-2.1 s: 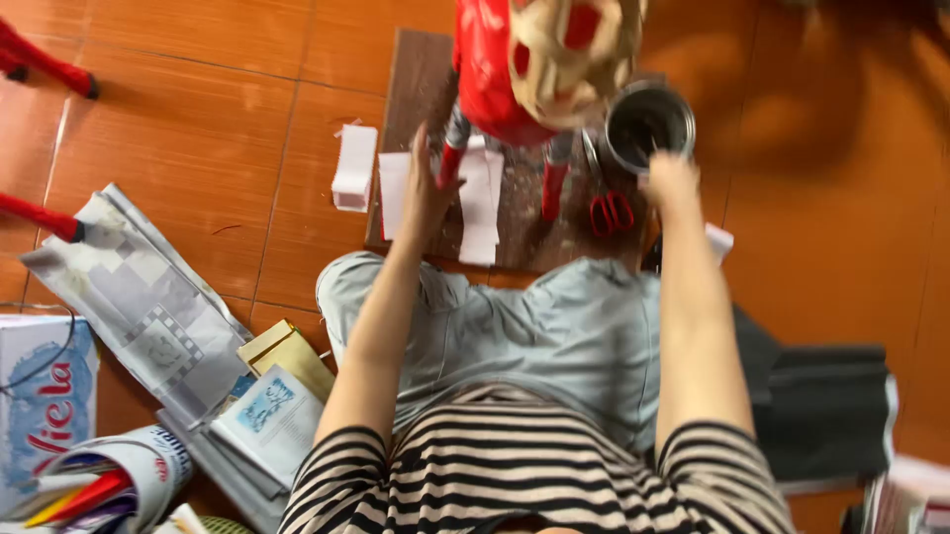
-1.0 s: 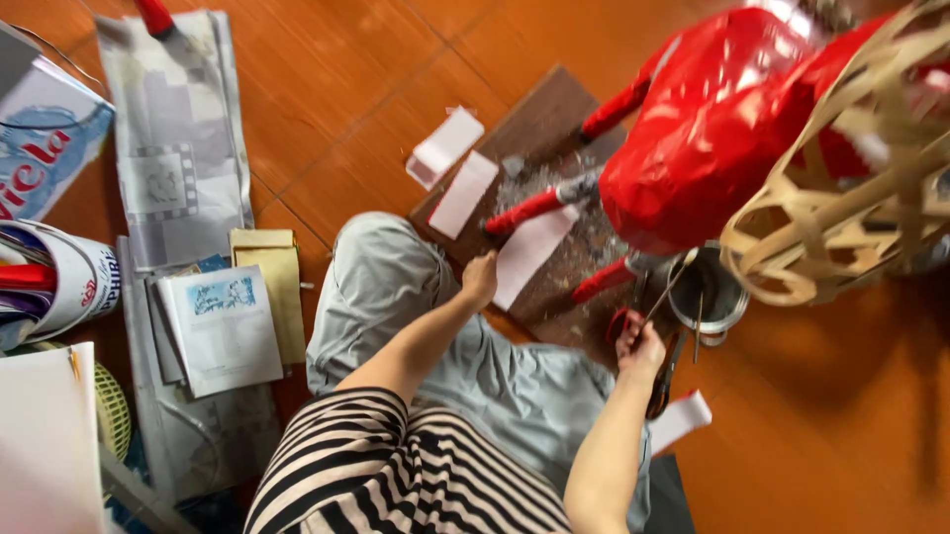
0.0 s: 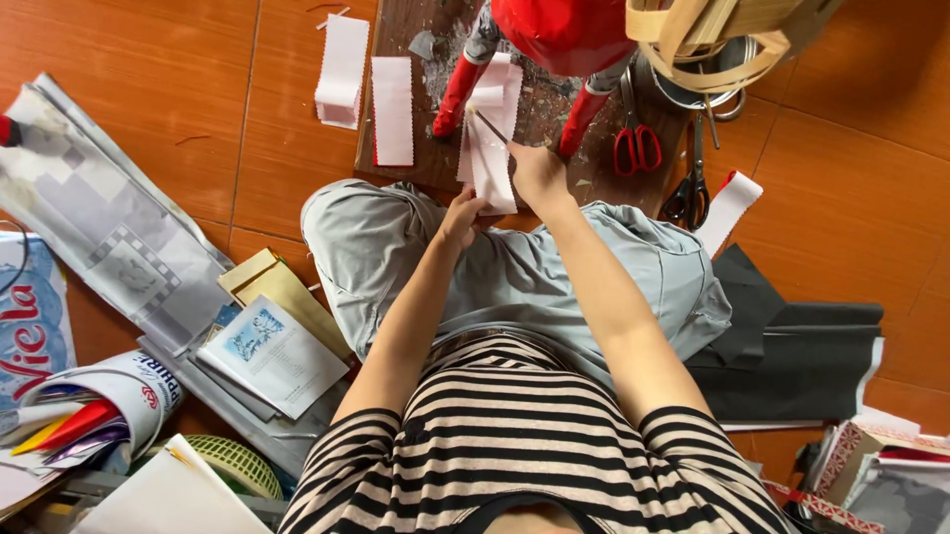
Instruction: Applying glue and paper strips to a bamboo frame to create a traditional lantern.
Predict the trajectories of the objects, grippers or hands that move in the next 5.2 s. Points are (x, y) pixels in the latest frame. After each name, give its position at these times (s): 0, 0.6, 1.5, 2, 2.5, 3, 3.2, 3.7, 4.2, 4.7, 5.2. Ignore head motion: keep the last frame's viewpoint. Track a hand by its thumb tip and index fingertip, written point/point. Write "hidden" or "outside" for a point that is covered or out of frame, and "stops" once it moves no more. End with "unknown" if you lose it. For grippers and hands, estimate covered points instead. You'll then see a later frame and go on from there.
glue brush: (493, 129) (526, 210) (521, 120) (703, 75) (742, 123) stops
white and red serrated paper strip: (493, 141) (492, 125) (494, 140) (515, 116) (611, 181) (652, 159) (704, 207) (648, 286) (675, 319) stops
left hand: (489, 201)/(489, 192) (480, 164)/(490, 164) (481, 186)/(498, 186) (500, 151)/(510, 139) (572, 168)/(592, 131) (598, 238)/(621, 214) (573, 183)/(597, 160) (569, 261)/(574, 256) (535, 233)/(531, 208) (302, 300)/(300, 299) (335, 282)/(309, 288)
right hand: (522, 160)/(509, 152) (556, 249)/(543, 232) (543, 160)/(532, 137) (685, 147)/(697, 129) (660, 133)/(585, 141) (678, 132)/(613, 120) (752, 200)/(693, 146) (721, 326)/(710, 302) (621, 269)/(626, 246) (486, 375)/(470, 363) (469, 362)/(454, 353)

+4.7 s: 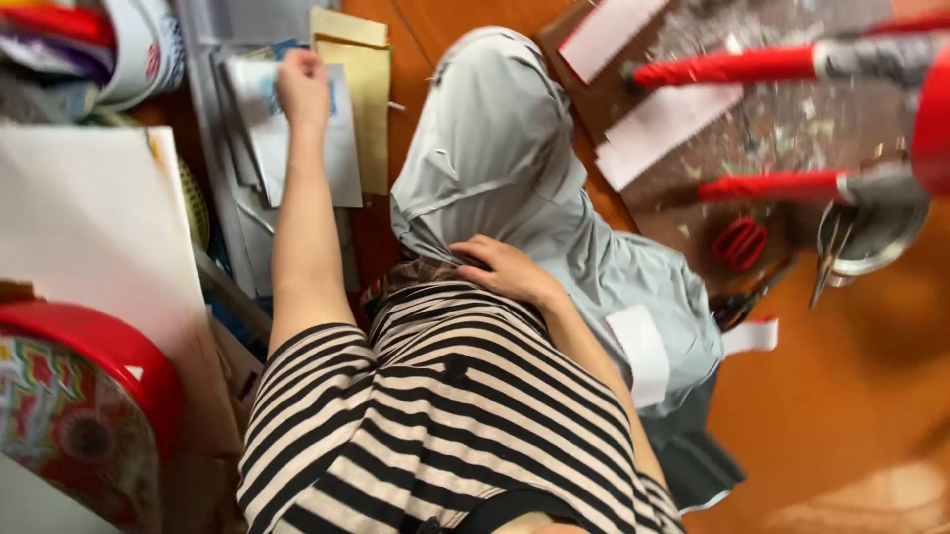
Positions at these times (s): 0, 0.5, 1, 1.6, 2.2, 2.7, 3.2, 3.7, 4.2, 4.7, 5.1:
red paper horse with bamboo head frame: (905, 104) (905, 104) (905, 104) (905, 104) (905, 104) (905, 104) outside outside outside outside outside
gold foil sheet: (356, 96) (356, 96) (333, 30) (563, 128) outside outside outside outside outside outside outside
left hand: (317, 58)/(316, 55) (365, 70)/(335, 51) (360, 54)/(350, 59) (636, 170)/(708, 78) unknown
right hand: (458, 273)/(448, 251) (449, 249)/(439, 230) (455, 243)/(444, 226) (663, 151)/(701, 122) outside outside outside outside outside outside outside

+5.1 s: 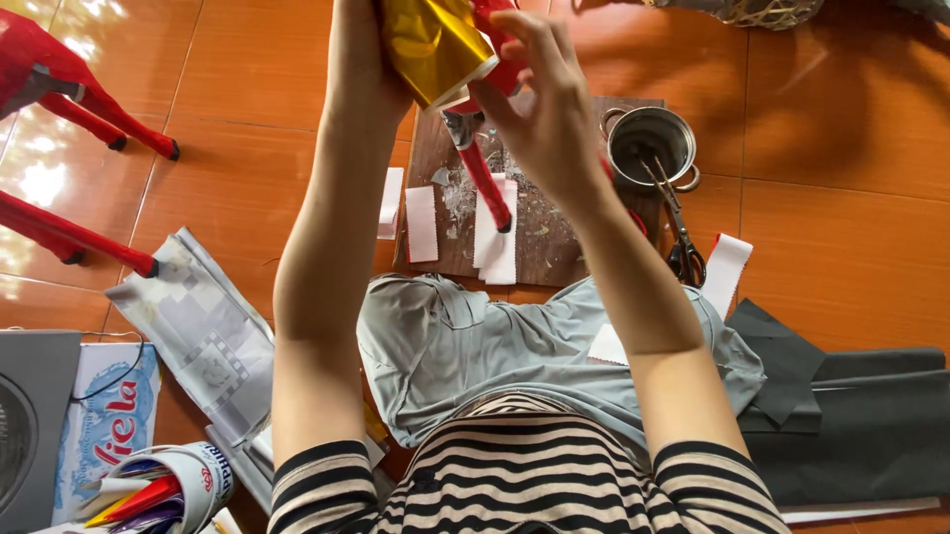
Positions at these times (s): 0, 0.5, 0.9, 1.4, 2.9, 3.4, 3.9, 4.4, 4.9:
red paper horse with bamboo head frame: (482, 67) (425, 55) (348, 98) (356, 162) (363, 171) (374, 169) (364, 161) (343, 160) (329, 155)
gold foil sheet: (438, 52) (429, 72) (446, 153) (463, 224) (478, 212) (481, 213) (469, 202) (470, 192) (450, 187)
left hand: outside (332, 3)/outside (358, 141)/(408, 95) (375, 237)/(426, 164) (420, 243)/(462, 173) (414, 240)/(460, 169) (402, 220)/(428, 155) (398, 210)/(435, 156) (387, 198)/(428, 149)
right hand: (468, 89)/(486, 18) (444, 69)/(472, 9) (489, 170)/(519, 116) (542, 269)/(584, 205) (484, 226)/(509, 214) (483, 313)/(474, 286) (518, 301)/(494, 291) (460, 197)/(486, 174) (489, 195)/(495, 162)

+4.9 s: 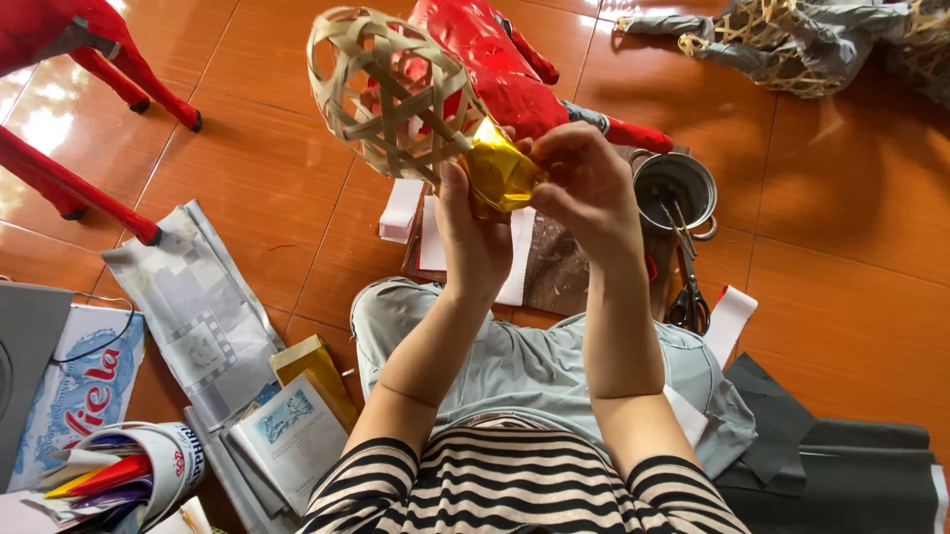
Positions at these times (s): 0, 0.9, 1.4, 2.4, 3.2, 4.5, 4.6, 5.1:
red paper horse with bamboo head frame: (453, 82) (462, 78) (468, 67) (562, 73) (596, 67) (573, 155) (576, 158) (614, 66)
gold foil sheet: (502, 171) (503, 163) (506, 156) (547, 11) (601, 79) (616, 137) stops
left hand: (442, 170)/(484, 134) (452, 164)/(493, 130) (461, 160)/(485, 130) outside (560, 33)/outside (542, 108)/(564, 109) (530, 119)/(557, 131) (590, 328)/(602, 321)
right hand: (539, 183)/(548, 154) (530, 203)/(534, 187) (501, 152)/(525, 109) (519, 122)/(514, 74) (568, 165)/(568, 140) (727, 154)/(718, 139) (723, 173)/(719, 160) (806, 373)/(788, 363)

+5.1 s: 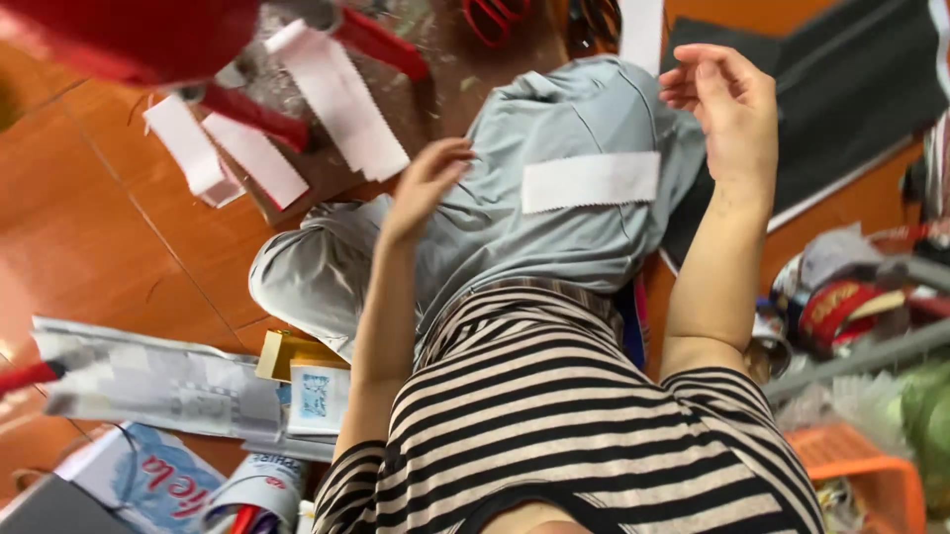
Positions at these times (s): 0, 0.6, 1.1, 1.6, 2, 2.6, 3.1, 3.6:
red paper horse with bamboo head frame: (148, 37) (148, 37) (148, 37) (148, 37) (148, 37) (148, 37) outside outside
white and red serrated paper strip: (591, 181) (560, 166) (372, 114) (67, 139) outside outside outside outside
left hand: (460, 167)/(468, 146) (509, 154)/(506, 150) (297, 199)/(303, 192) outside outside outside unknown
right hand: (699, 57)/(676, 53) (525, 277)/(487, 257) (423, 45)/(343, 78) outside outside outside outside outside

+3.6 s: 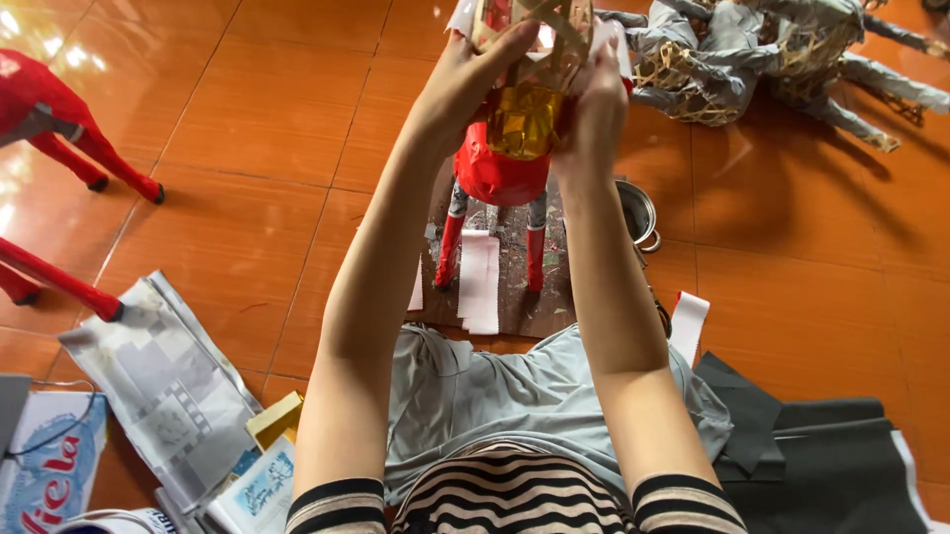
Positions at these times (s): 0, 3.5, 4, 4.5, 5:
red paper horse with bamboo head frame: (512, 104) (506, 218) stops
glue brush: hidden hidden (617, 239) (595, 283) (525, 328)
white and red serrated paper strip: (478, 282) (478, 282) (481, 319) (483, 357) (490, 318)
left hand: (524, 34)/(528, 13) (463, 333)/(455, 324) (481, 331)/(463, 322) (478, 354)/(479, 347) (487, 363)/(493, 352)

